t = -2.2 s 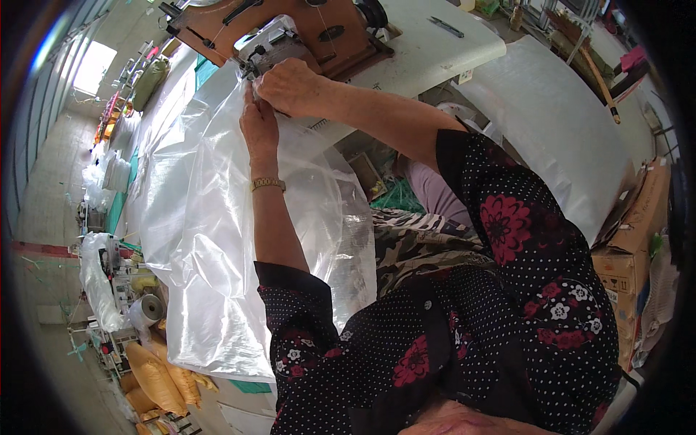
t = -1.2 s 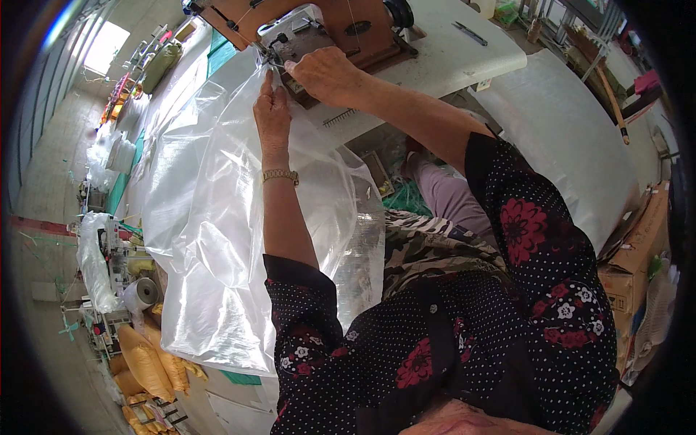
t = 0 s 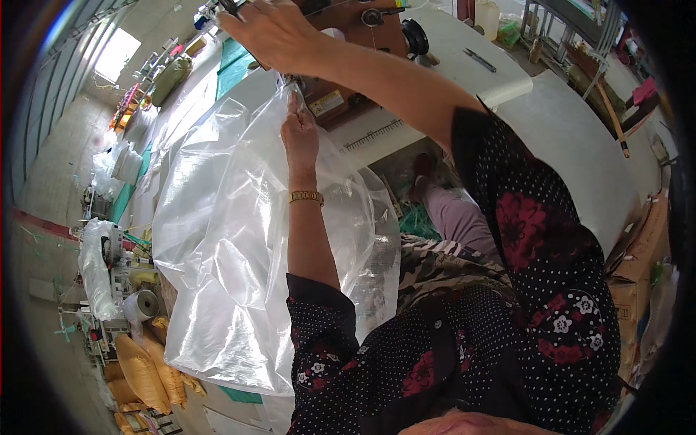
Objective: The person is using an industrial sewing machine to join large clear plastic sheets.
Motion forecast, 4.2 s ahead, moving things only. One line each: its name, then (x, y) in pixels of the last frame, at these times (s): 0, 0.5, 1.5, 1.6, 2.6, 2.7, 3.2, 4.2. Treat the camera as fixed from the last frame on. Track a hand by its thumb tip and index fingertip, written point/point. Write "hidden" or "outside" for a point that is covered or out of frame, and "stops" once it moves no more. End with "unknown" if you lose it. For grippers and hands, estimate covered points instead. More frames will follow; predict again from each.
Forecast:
large clear plastic sheet: (259, 234) (260, 238) (282, 277) (280, 276) (281, 276) (282, 276) (280, 275) (275, 282)
left hand: (305, 110)/(298, 94) (313, 102)/(302, 85) (326, 302)/(299, 291) (318, 307)/(289, 298) (392, 271)/(373, 263) (391, 270)/(372, 263) (363, 277)/(359, 267) (359, 283)/(359, 279)
right hand: (241, 32)/(235, 18) (266, 44)/(254, 24) (376, 220)/(374, 204) (373, 216)/(370, 203) (378, 307)/(378, 304) (379, 311)/(378, 307) (385, 249)/(388, 251) (378, 314)/(379, 309)

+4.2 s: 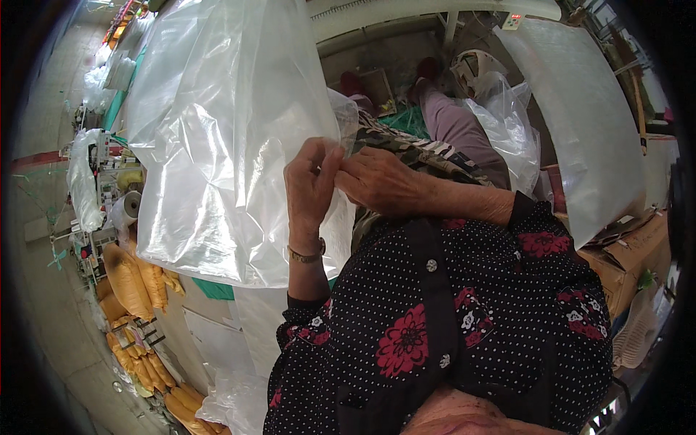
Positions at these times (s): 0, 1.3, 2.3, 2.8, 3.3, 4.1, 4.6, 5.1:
large clear plastic sheet: (237, 141) (221, 145) (204, 140) (202, 113) (202, 106) (197, 101) (198, 99) (201, 94)
left hand: (330, 149)/(331, 147) (308, 168)/(303, 151) (296, 150)/(293, 149) (279, 160)/(274, 133) (278, 143)/(272, 126) (252, 149)/(240, 133) (250, 152)/(237, 134) (251, 155)/(240, 136)
right hand: (348, 192)/(349, 184) (315, 82)/(305, 75) (298, 128)/(302, 112) (283, 113)/(287, 94) (284, 73)/(287, 51) outside outside outside

